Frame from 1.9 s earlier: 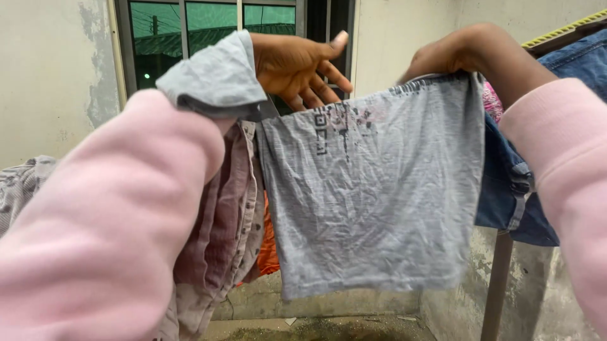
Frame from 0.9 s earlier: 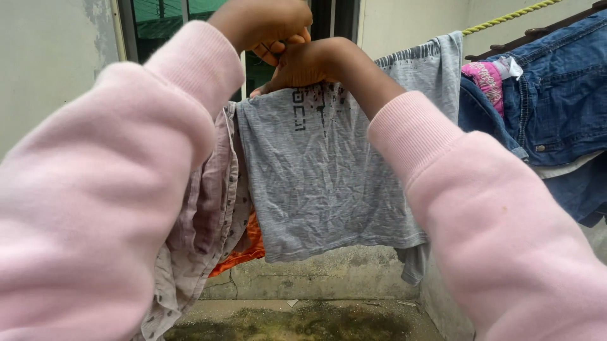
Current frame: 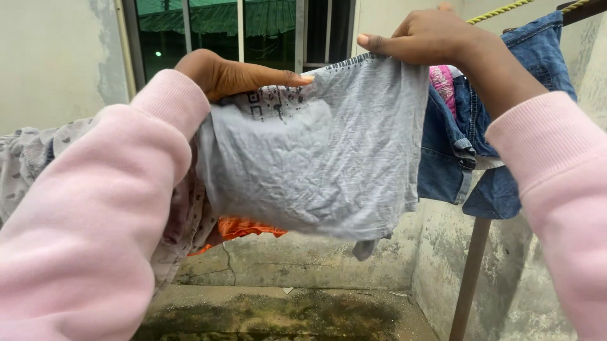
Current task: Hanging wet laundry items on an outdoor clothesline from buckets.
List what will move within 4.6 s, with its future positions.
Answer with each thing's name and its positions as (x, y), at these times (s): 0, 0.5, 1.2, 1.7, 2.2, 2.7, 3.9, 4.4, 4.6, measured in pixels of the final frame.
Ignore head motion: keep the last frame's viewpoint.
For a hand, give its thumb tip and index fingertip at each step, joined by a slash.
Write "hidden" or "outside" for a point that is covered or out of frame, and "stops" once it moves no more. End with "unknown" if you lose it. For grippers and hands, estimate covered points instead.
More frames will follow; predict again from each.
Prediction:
left hand: (306, 78)/(289, 99) (288, 86)/(252, 106) (227, 146)/(233, 148) (249, 130)/(263, 135) (233, 170)/(226, 181) (252, 143)/(229, 138) unknown
right hand: (365, 44)/(399, 53) (371, 53)/(386, 68) (376, 61)/(383, 64) (381, 51)/(386, 57) (372, 59)/(382, 65) (358, 90)/(366, 72) unknown

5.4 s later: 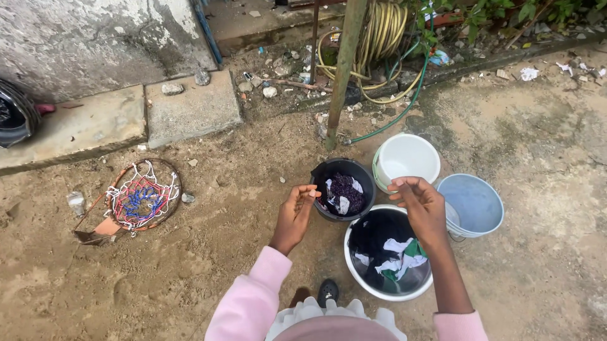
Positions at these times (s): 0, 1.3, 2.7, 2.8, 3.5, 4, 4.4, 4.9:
red, black and gray striped garment: hidden hidden hidden hidden hidden (327, 195) (352, 191) (347, 190)
dark purple patterned garment: (346, 192) (346, 192) (344, 201) (342, 200) (341, 207) stops
left hand: (313, 191)/(316, 186) (322, 203)/(322, 198) (321, 211)/(323, 204) (322, 207)/(325, 199) (317, 225)/(316, 228) (325, 210)/(318, 195) (338, 199)/(334, 188) (338, 188)/(333, 181)
right hand: (401, 182)/(395, 180) (363, 208)/(363, 206) (338, 218)/(339, 218) (337, 221)/(341, 222) (315, 212)/(312, 203) (328, 191)/(328, 190) (361, 180)/(359, 179) (351, 202)/(357, 187)

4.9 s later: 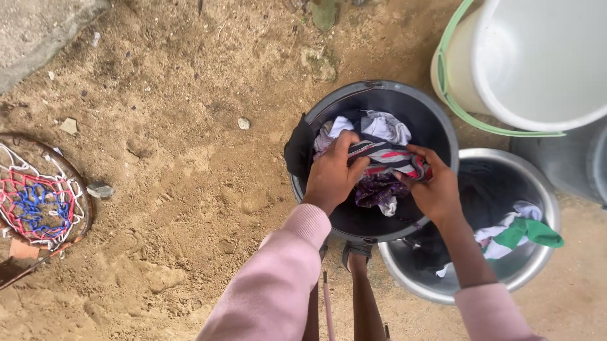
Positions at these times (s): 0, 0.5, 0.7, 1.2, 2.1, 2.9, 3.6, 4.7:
red, black and gray striped garment: (387, 159) (409, 159) (428, 143) outside hidden hidden hidden hidden
left hand: (366, 158)/(354, 141) (355, 137)/(345, 120) (360, 111)/(350, 91) outside unknown
right hand: (394, 182)/(411, 147) (449, 183)/(480, 149) (501, 196)/(572, 133) outside unknown

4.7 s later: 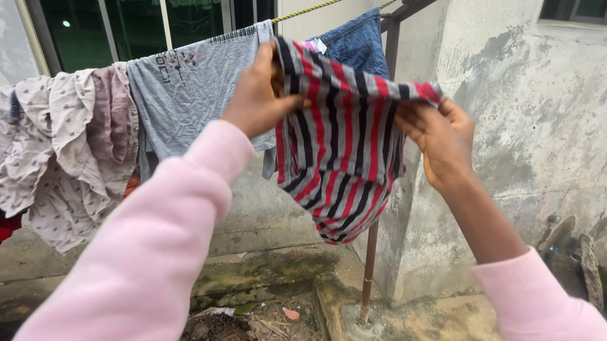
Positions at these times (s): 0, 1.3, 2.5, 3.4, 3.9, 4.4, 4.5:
red, black and gray striped garment: (341, 137) (339, 60) (329, 55) (330, 52) (308, 66) hidden hidden
left hand: (308, 103)/(285, 52) outside/(285, 2) outside (287, 17)/(276, 13) (277, 52)/(264, 46) (219, 206)/(214, 194) (200, 277)/(194, 256)
right hand: (413, 104)/(409, 101) outside (371, 18)/(392, 6) unknown

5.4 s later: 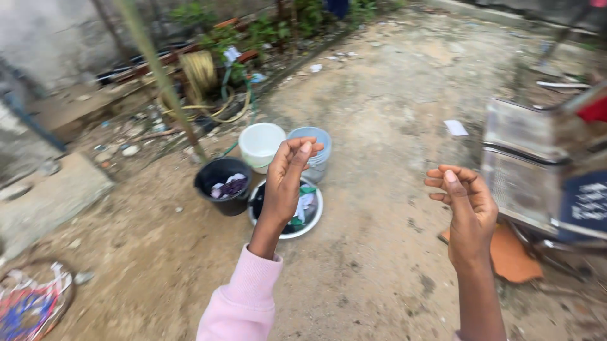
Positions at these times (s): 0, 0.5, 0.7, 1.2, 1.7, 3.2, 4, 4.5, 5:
small pale pink garment: hidden hidden hidden hidden hidden hidden (202, 195) (186, 146) (211, 134)
left hand: (304, 146)/(314, 141) (177, 152)/(185, 148) (163, 146)/(170, 144) (155, 130)/(159, 131) (148, 132)/(150, 135) (199, 191)/(196, 187) (201, 197)/(197, 194) (188, 155)/(179, 150) (199, 142)/(204, 137)
right hand: (451, 176)/(445, 169) (280, 137)/(280, 134) (249, 127)/(249, 123) (209, 109)/(208, 107) (183, 114)/(183, 114) (205, 186)/(203, 185) (203, 194)/(207, 191) (189, 141)/(189, 144) (218, 125)/(223, 125)

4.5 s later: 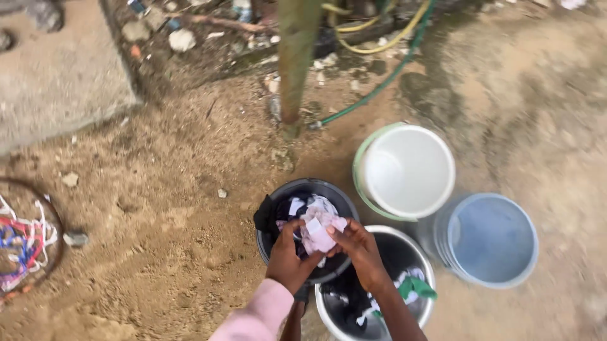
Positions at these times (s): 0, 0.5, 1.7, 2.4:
small pale pink garment: (321, 229) (419, 322) outside hidden
left hand: (319, 254)/(302, 225) (370, 295)/(387, 289) outside unknown
right hand: (334, 233)/(330, 227) outside/(475, 336) outside unknown

